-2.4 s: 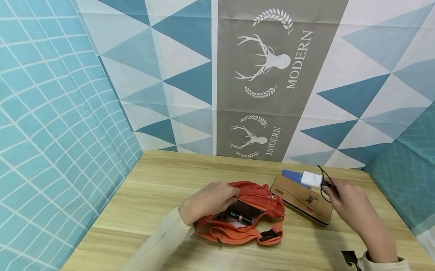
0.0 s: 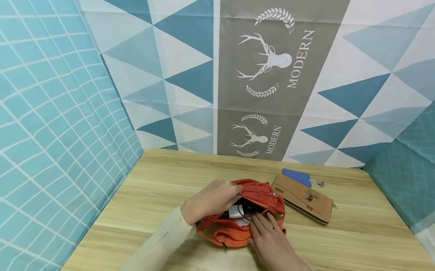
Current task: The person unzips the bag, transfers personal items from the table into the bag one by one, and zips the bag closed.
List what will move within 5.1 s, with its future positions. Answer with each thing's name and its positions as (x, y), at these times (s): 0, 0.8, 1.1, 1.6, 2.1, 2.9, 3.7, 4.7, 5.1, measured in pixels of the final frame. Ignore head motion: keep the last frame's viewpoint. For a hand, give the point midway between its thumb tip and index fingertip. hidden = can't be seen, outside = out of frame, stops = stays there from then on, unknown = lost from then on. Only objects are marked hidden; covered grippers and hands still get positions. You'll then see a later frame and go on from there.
red-orange waist bag: (241, 213) (239, 210) (241, 209) (242, 209) (241, 206) (237, 205) (241, 203) (240, 202) (237, 202)
left hand: (235, 200) (212, 206) (199, 219) (201, 226) (200, 220) (199, 216) (202, 211) (269, 213) (266, 227)
right hand: (245, 235) (203, 235) (201, 231) (205, 223) (217, 216) (257, 212) (283, 217) (276, 207) (271, 213)

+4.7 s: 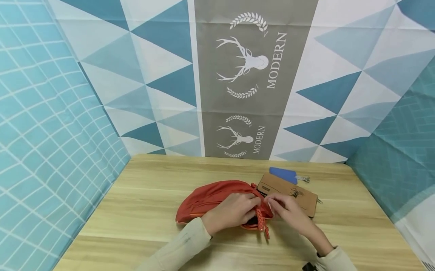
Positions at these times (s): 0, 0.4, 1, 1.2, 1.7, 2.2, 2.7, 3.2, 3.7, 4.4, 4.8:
left hand: (255, 212) (252, 226) (241, 208) (231, 207) (194, 208) (178, 212) (208, 204) (212, 203) (211, 181) (212, 183) (211, 184)
right hand: (261, 206) (257, 212) (256, 212) (257, 212) (258, 214) (260, 212) (254, 206) (220, 223) (218, 223) (233, 213) (266, 187)

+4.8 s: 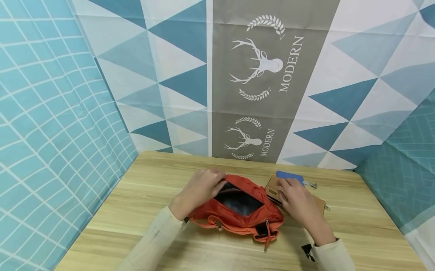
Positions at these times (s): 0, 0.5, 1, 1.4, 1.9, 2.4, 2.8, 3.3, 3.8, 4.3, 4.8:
brown zip wallet: (296, 199) (293, 197) (292, 188) (287, 186) (276, 179) (264, 183) (244, 196) (229, 205) (233, 200) (237, 199) (234, 201)
left hand: (220, 184) (221, 185) (221, 185) (221, 185) (221, 186) (222, 186) (221, 187) (224, 191) (217, 194) (223, 195) (221, 196)
right hand: (275, 190) (284, 200) (291, 193) (291, 188) (286, 184) (272, 189) (250, 198) (242, 205) (246, 201) (246, 199) (238, 205)

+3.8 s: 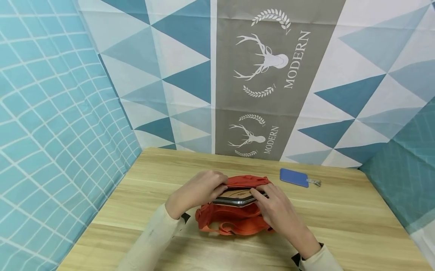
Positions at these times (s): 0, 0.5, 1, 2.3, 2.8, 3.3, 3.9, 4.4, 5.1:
brown zip wallet: (237, 197) (241, 196) (238, 198) (250, 198) (248, 197) (247, 195) (232, 195) stops
left hand: (221, 191) (226, 192) (225, 193) (230, 196) (228, 190) (223, 185) (222, 187) stops
right hand: (250, 198) (249, 196) (241, 202) (224, 217) (229, 213) (231, 212) (283, 176) (296, 181) (302, 184)

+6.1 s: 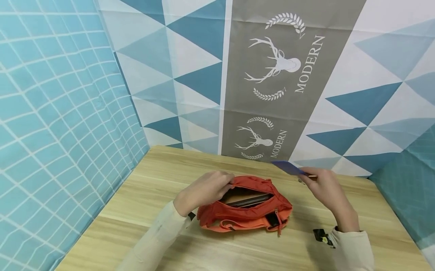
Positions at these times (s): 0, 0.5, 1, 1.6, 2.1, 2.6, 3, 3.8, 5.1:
blue badge holder with clip: (288, 168) (245, 203) (235, 217) (243, 201) (242, 197) hidden hidden hidden hidden
left hand: (229, 189) (228, 187) (230, 187) (230, 188) (230, 188) (230, 190) (213, 194) (208, 207) (200, 198)
right hand: (296, 176) (255, 199) (244, 212) (250, 206) (241, 208) (233, 212) (216, 215) (208, 203) (280, 196)

